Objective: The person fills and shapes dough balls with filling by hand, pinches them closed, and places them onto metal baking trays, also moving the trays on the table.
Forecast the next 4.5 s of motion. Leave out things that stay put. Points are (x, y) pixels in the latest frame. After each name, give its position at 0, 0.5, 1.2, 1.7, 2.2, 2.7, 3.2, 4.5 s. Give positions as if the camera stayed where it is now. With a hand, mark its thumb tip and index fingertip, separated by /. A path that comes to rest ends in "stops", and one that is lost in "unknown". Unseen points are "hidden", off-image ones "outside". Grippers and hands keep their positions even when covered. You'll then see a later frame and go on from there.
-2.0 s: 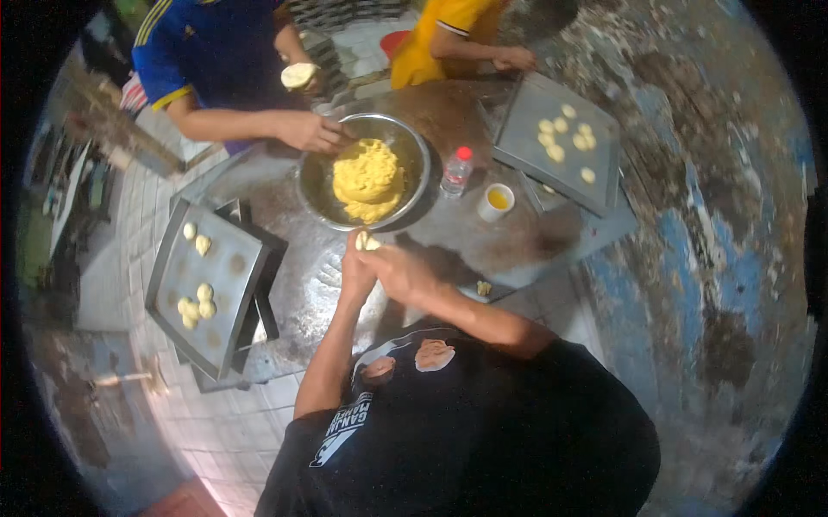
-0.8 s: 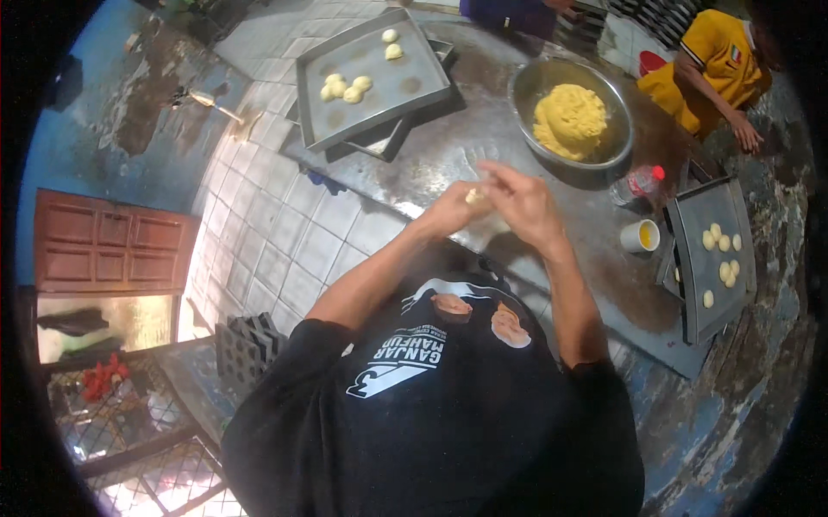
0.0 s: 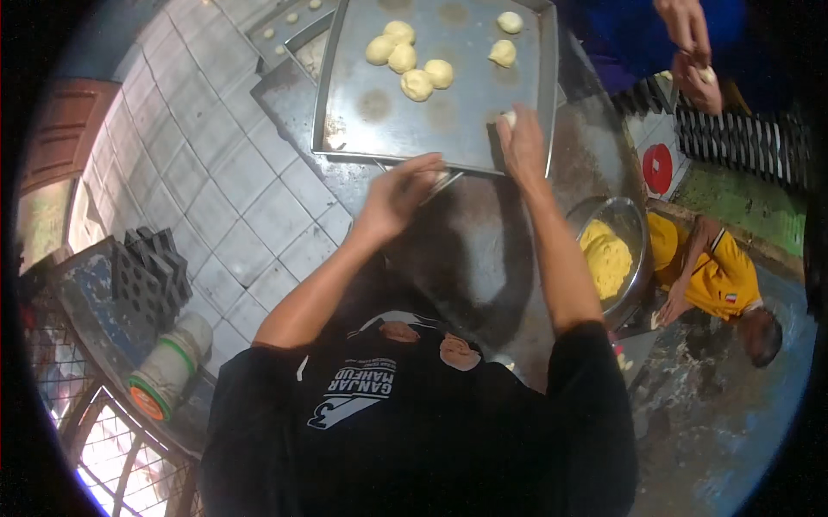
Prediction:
pale dough ball: (439, 74) (439, 74) (490, 261) (531, 352) (541, 279) (573, 277) (506, 287) (447, 298)
left hand: (430, 180)/(432, 155) (377, 154)/(382, 138) (490, 240)/(495, 250) (536, 320)/(531, 305) (542, 299)/(557, 269) (575, 294)/(580, 273) (510, 311)/(517, 289) (473, 322)/(455, 294)
right hand: (499, 121)/(515, 109) (476, 115)/(479, 90) (494, 281)/(509, 262) (548, 360)/(556, 346) (605, 262)/(611, 254) (578, 295)/(592, 281) (614, 292)/(621, 281) (482, 327)/(477, 310)

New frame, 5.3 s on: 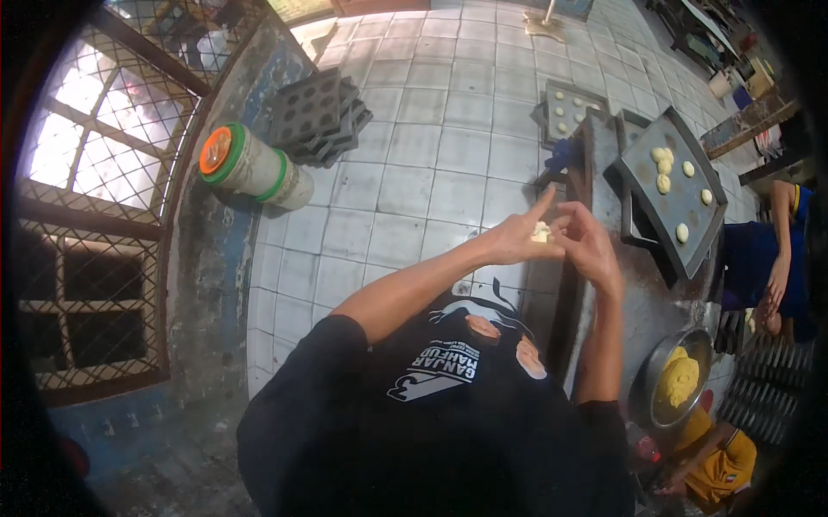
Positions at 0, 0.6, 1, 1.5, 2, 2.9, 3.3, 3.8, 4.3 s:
pale dough ball: (541, 233) (562, 162) (608, 162) (646, 164) (680, 187) stops
pale dough ball: (664, 184) (664, 184) (664, 184) (664, 184) (664, 184) (656, 186) (649, 260) (629, 300) (677, 314)
left hand: (557, 238)/(549, 209) (566, 147)/(606, 171) (610, 148)/(621, 157) (638, 147)/(649, 163) (648, 155)/(648, 167) (649, 163)/(648, 168) (661, 256)/(646, 265) (614, 316)/(616, 315) (660, 328)/(672, 321)
right hand: (553, 235)/(555, 211) (554, 179)/(558, 183) (603, 136)/(609, 137) (636, 157)/(644, 154) (679, 183)/(674, 189) (654, 192)/(654, 198) (651, 261)/(654, 263) (634, 312)/(636, 312) (679, 372)/(683, 369)

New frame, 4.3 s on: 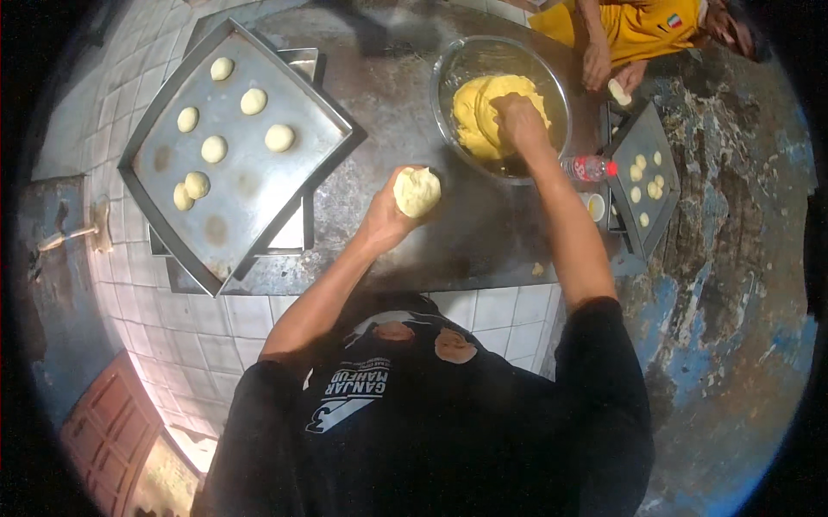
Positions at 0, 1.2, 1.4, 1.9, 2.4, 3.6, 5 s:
pale dough ball: (417, 191) (471, 257) (461, 299) (345, 311) (245, 191) stops
pale dough ball: (197, 185) (197, 185) (197, 185) (197, 185) (197, 185) (349, 272) (460, 174)
left hand: (435, 210)/(424, 174) (491, 252)/(487, 228) (471, 291)/(456, 248) (338, 287)/(355, 255) (216, 288)/(215, 271) (325, 259)/(343, 259) (474, 188)/(465, 157)
right hand: (500, 114)/(497, 102) (508, 252)/(526, 220) (472, 289)/(469, 253) (351, 285)/(339, 279) (256, 188)/(244, 168) (346, 293)/(340, 272) (517, 166)/(516, 146)

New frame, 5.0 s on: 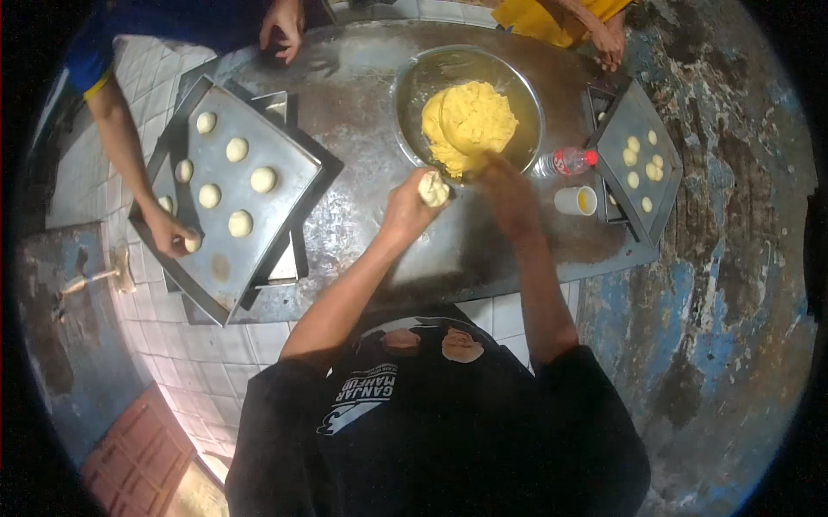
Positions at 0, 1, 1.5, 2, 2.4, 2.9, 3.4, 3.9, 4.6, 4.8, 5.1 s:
pale dough ball: (433, 190) (435, 305) (334, 318) (265, 287) (227, 267) (217, 268) (217, 268) (217, 268) (217, 268) (230, 258) (230, 249)
left hand: (448, 202)/(435, 173) (459, 316)/(443, 278) (304, 310)/(325, 283) (224, 350)/(222, 337) (202, 335)/(200, 322) (264, 285)/(263, 267) (279, 302)/(271, 285) (256, 298)/(254, 283) (210, 309)/(204, 301) (222, 279)/(226, 279) (220, 272)/(237, 275)
right hand: (487, 174)/(484, 153) (449, 312)/(441, 298) (325, 323)/(323, 304) (225, 270)/(209, 255) (199, 263)/(200, 245) (405, 164)/(407, 152) (495, 129)/(495, 123) (300, 217)/(304, 200) (244, 205)/(243, 181) (273, 286)/(274, 272) (284, 305)/(276, 291)

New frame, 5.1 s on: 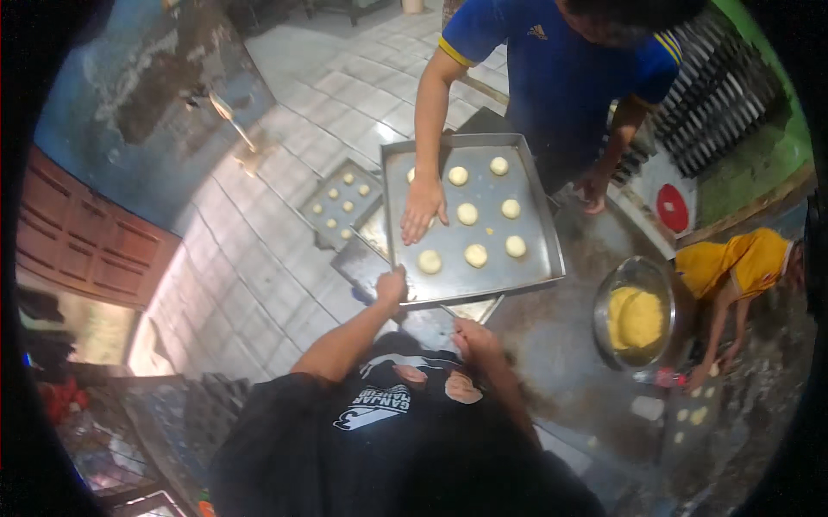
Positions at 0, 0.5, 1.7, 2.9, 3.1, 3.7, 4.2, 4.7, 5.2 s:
deep grey metal baking tray: (470, 217) (421, 216) (327, 197) (336, 203) stops
metal baking tray with stained edges: (474, 309) (474, 309) (474, 309) (474, 309) (474, 309) (460, 232) stops
pale dough ball: (515, 246) (471, 247) (344, 207) (362, 207) (362, 207) hidden hidden hidden hidden
pale dough ball: (467, 213) (422, 213) (329, 198) (345, 200) (345, 200) (345, 200) hidden hidden hidden
pale dough ball: (475, 255) (429, 254) (330, 220) (343, 220) (343, 220) (343, 220) hidden hidden hidden
pale dough ball: (430, 261) (381, 260) (308, 225) (322, 220) (322, 220) (322, 220) hidden hidden hidden
pale dough ball: hidden hidden hidden (456, 269) (456, 269) (489, 317) (431, 396) (518, 423) (552, 392)
left hand: (401, 265)/(403, 279) (353, 271)/(356, 276) (294, 240)/(296, 242) (286, 294)/(290, 295) (293, 315)/(297, 316) (383, 314)/(390, 307) (429, 353)/(439, 361) (508, 383)/(510, 383) (543, 398)/(547, 374)
right hand: (455, 337)/(457, 323) (418, 321)/(417, 298) (327, 275)/(333, 267) (321, 282)/(324, 282) (409, 265)/(412, 268) (479, 316)/(488, 313) (429, 384)/(438, 370) (525, 408)/(528, 397) (621, 336)/(622, 330)

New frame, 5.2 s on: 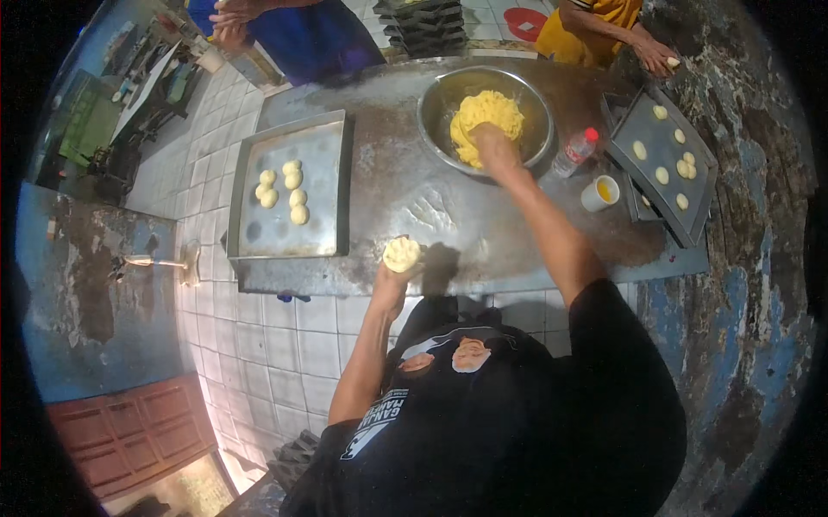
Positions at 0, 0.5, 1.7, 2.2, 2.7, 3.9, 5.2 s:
pale dough ball: (401, 253) (442, 151) (469, 188) (482, 228) (427, 260) hidden (273, 239)
pale dough ball: (299, 215) (299, 215) (299, 215) (299, 215) (299, 215) (299, 215) (420, 260)
left hand: (424, 265)/(414, 240) (466, 172)/(455, 152) (487, 200)/(468, 179) (497, 217)/(490, 196) (410, 230)/(431, 220) (264, 323)/(269, 319) (430, 266)/(432, 252)
right hand: (473, 149)/(469, 143) (505, 133)/(497, 124) (482, 191)/(484, 171) (498, 222)/(505, 200) (422, 262)/(431, 230) (280, 232)/(275, 217) (426, 257)/(427, 250)

